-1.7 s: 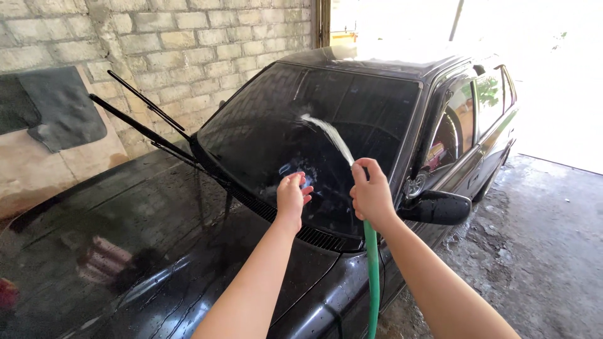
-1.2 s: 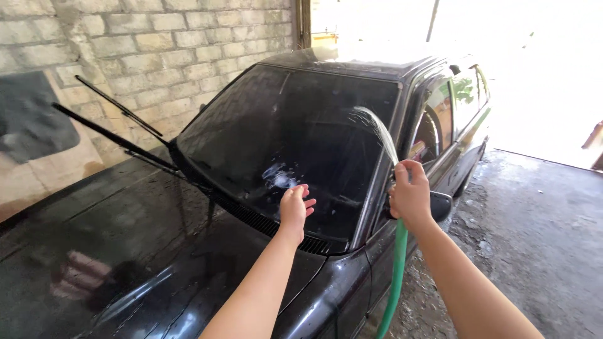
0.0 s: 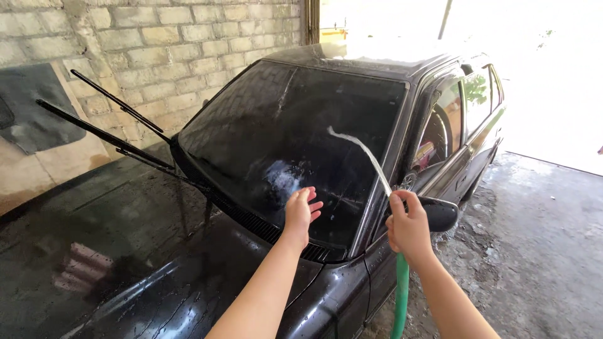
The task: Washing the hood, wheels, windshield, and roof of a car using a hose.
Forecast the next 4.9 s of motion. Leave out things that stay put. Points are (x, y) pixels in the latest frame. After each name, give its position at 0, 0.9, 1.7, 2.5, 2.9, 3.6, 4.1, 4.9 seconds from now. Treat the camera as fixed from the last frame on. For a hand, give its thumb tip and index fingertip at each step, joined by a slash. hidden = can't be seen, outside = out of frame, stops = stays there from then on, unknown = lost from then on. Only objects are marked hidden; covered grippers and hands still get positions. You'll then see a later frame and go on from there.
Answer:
green garden hose: (402, 284) outside outside (502, 282) (477, 256) (513, 238) outside (547, 241)
left hand: (305, 191)/(313, 189) (342, 277)/(349, 278) (408, 257)/(414, 256) (419, 222)/(414, 214) (411, 214)/(410, 223) (415, 189)/(419, 194) (461, 184)/(463, 188) (468, 199)/(462, 197)
right hand: (390, 197)/(388, 198) (386, 311)/(387, 307) (469, 274)/(464, 272) (467, 225)/(460, 226) (448, 205)/(443, 207) (484, 178)/(476, 178) (572, 153)/(561, 150) (514, 192)/(505, 194)

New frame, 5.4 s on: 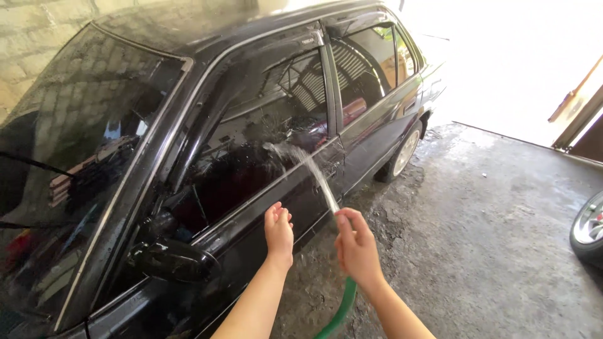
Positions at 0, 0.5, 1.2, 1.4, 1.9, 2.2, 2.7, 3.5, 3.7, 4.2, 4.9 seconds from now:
green garden hose: (348, 299) (330, 269) (284, 248) (269, 246) (246, 250) (243, 251) (230, 237) (223, 180) (238, 169) (220, 142) (136, 155)
left hand: (284, 211)/(282, 203) (265, 187)/(266, 179) (227, 160)/(236, 153) (212, 159)/(220, 151) (196, 159)/(205, 151) (190, 161)/(199, 152) (172, 137)/(181, 127) (136, 103)/(146, 90) (142, 99)/(152, 87) (160, 58)/(171, 49) (77, 70)/(91, 62)
right hand: (341, 219)/(335, 216) (325, 182)/(320, 181) (286, 151)/(285, 152) (272, 148)/(271, 148) (244, 144)/(247, 144) (250, 143)/(252, 143) (225, 122)/(231, 123) (207, 79)/(216, 86) (233, 73)/(241, 74) (194, 56)/(201, 58) (88, 72)/(100, 79)

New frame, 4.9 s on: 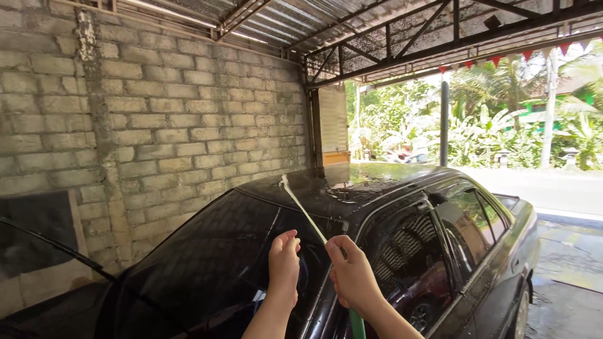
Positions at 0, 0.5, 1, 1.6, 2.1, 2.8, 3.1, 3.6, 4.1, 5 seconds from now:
green garden hose: (357, 322) outside outside outside outside outside outside outside outside outside
left hand: (296, 239)/(297, 232) (274, 257)/(277, 250) (244, 273)/(249, 265) (220, 299)/(225, 289) outside/(234, 330) outside outside outside outside outside
right hand: (327, 243)/(324, 248) (311, 261)/(307, 264) (271, 288)/(268, 295) (293, 292)/(291, 293) (312, 315)/(311, 314) outside outside outside (344, 338)/outside outside

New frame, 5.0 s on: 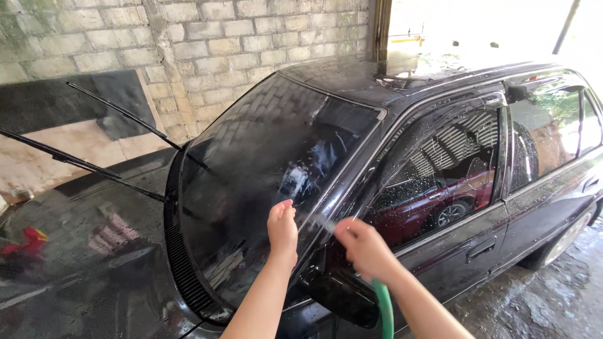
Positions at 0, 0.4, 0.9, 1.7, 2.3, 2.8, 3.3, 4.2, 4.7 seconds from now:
green garden hose: (384, 305) (420, 277) (461, 263) (500, 253) (513, 200) (519, 174) (481, 169) (422, 161) (426, 157)
left hand: (291, 209)/(292, 202) (316, 191)/(318, 184) (338, 169)/(339, 162) (356, 165)/(354, 157) (369, 130)/(371, 125) (378, 104)/(378, 98) (385, 97)/(381, 93) (362, 114)/(357, 111) (361, 103)/(356, 101)
right hand: (337, 231)/(335, 237) (400, 174)/(395, 177) (431, 160)/(425, 163) (485, 142)/(478, 145) (495, 97)/(488, 103) (527, 74)/(526, 71) unknown

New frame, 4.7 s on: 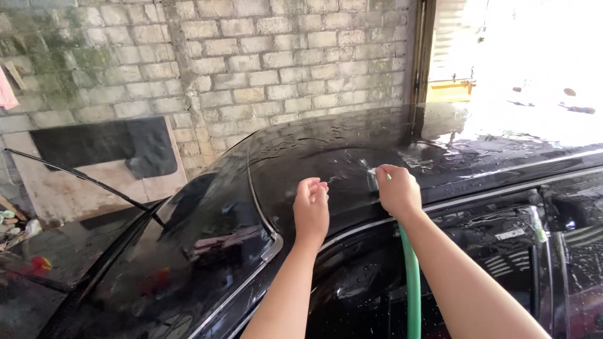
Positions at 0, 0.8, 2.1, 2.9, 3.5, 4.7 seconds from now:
green garden hose: (413, 273) (404, 280) (412, 276) (406, 277) (402, 279) (404, 285)
left hand: (321, 185)/(319, 179) (324, 192)/(322, 183) (332, 194)/(330, 185) (327, 192)/(326, 185) stops
right hand: (378, 168)/(380, 168) (407, 165)/(406, 167) (410, 163)/(408, 165) (412, 170)/(412, 171) (392, 170)/(390, 168) (385, 169)/(386, 169)

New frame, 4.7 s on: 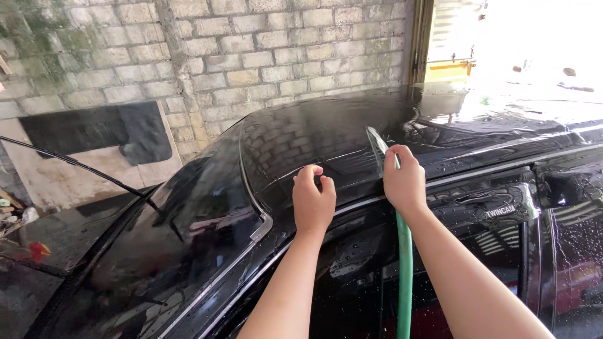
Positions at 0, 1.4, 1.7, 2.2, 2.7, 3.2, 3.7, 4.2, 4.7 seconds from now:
green garden hose: (405, 268) (386, 268) (391, 267) (404, 268) (412, 289) (436, 303) (452, 338) outside outside
left hand: (324, 176)/(321, 170) (304, 173)/(303, 178) (308, 174)/(307, 179) (339, 187)/(330, 182) (340, 201)/(333, 190) (344, 224)/(342, 213) (351, 286)/(358, 272) (346, 285)/(336, 262) (341, 301)/(332, 282)
right hand: (389, 152)/(389, 152) (375, 153)/(376, 152) (377, 152)/(378, 150) (400, 159)/(401, 158) (393, 182)/(392, 182) (414, 192)/(413, 192) (432, 243)/(429, 245) (419, 269)/(415, 269) (428, 312)/(424, 315)

